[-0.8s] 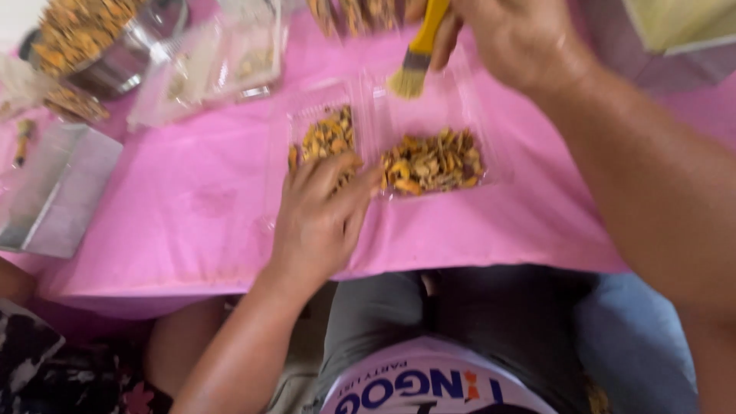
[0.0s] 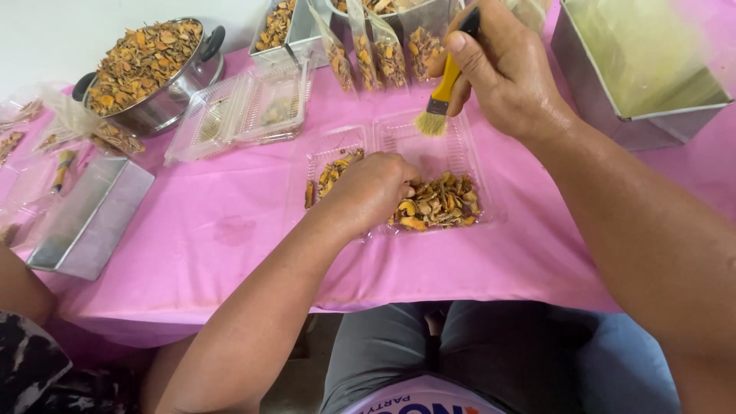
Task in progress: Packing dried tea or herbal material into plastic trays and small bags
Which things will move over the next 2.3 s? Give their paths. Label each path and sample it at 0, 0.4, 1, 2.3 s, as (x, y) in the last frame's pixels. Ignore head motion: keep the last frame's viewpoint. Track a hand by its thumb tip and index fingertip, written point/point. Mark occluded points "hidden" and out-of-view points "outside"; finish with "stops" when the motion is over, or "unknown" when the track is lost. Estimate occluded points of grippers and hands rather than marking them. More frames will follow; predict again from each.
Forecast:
yellow-handled paintbrush: (449, 76) (452, 73) (454, 69) (464, 35)
left hand: (399, 188)/(420, 187) (400, 193)/(408, 192) (407, 192)/(416, 187) (377, 144)/(378, 141)
right hand: (453, 37)/(455, 44) (458, 28)/(457, 39) (460, 24)/(459, 37) outside

